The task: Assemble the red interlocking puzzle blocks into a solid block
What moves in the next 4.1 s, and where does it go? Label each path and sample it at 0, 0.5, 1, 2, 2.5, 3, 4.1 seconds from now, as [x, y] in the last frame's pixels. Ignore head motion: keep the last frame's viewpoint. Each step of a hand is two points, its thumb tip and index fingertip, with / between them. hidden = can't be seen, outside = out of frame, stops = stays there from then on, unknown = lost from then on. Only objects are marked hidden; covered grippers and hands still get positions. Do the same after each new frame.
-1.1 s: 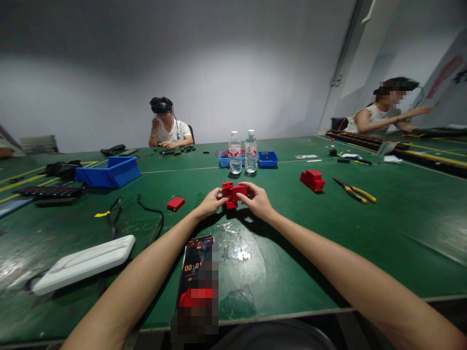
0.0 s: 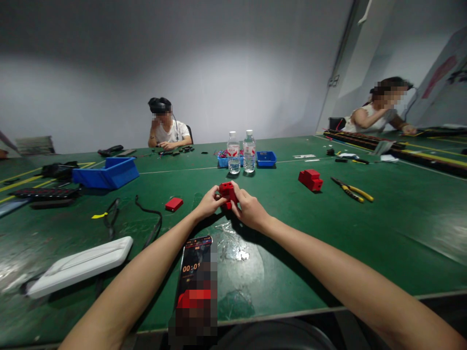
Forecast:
flat red rectangular block: [174, 204] [174, 204] [174, 204] [174, 204] [174, 204] hidden [219, 203]
left hand: [230, 199]/[225, 194] [232, 199]/[229, 192] [229, 193]/[231, 190] [232, 199]/[234, 191] [219, 184]/[222, 191] [195, 197]/[191, 195] [225, 192]/[228, 195]
right hand: [232, 203]/[230, 180] [233, 204]/[227, 185] [233, 202]/[229, 182] [229, 206]/[234, 183] [229, 203]/[237, 182] [230, 200]/[236, 183] [234, 195]/[226, 202]

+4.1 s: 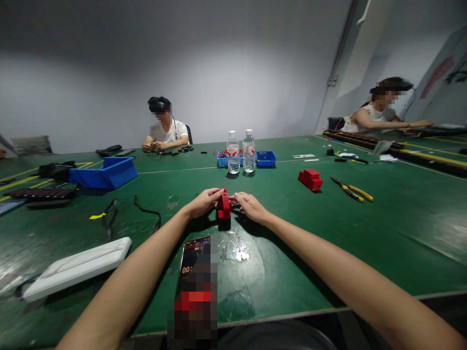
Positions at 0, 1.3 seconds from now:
right hand: [234, 195]/[226, 201] [237, 211]/[232, 195]

